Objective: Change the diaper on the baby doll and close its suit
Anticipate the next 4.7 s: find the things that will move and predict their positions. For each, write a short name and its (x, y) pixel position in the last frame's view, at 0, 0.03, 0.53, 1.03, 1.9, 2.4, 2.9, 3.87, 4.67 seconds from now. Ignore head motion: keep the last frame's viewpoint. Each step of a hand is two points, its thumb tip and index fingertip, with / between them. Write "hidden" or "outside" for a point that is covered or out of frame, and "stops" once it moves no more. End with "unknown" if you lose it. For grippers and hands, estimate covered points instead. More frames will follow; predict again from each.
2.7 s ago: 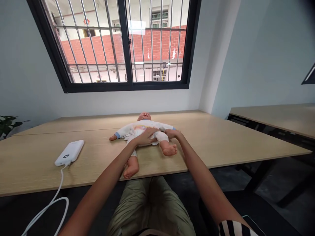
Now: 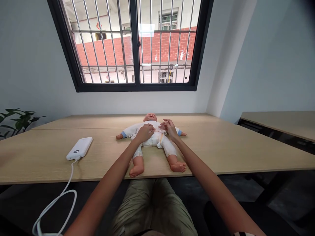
left hand: (153, 131)/(155, 131) (153, 131)/(155, 131) (152, 132)/(156, 132) (153, 132)/(156, 132) (149, 128)/(152, 125) unknown
right hand: (164, 121)/(164, 120) (163, 122)/(163, 121) (161, 124)/(161, 123) (161, 128)/(161, 125) (161, 127)/(162, 124) stops

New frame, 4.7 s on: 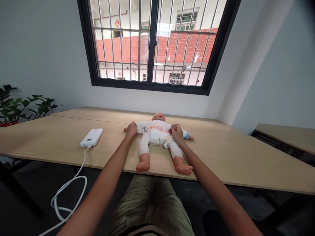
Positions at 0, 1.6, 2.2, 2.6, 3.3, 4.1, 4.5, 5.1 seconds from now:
left hand: (136, 130)/(136, 127) (156, 125)/(150, 124) (158, 130)/(151, 125) (157, 131)/(155, 127) (155, 129)/(155, 129) (155, 130)/(155, 126) (156, 131)/(156, 127) (155, 131)/(155, 129)

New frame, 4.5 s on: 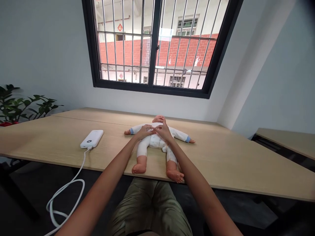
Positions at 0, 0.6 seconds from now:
right hand: (154, 129)/(158, 121) (159, 130)/(163, 125)

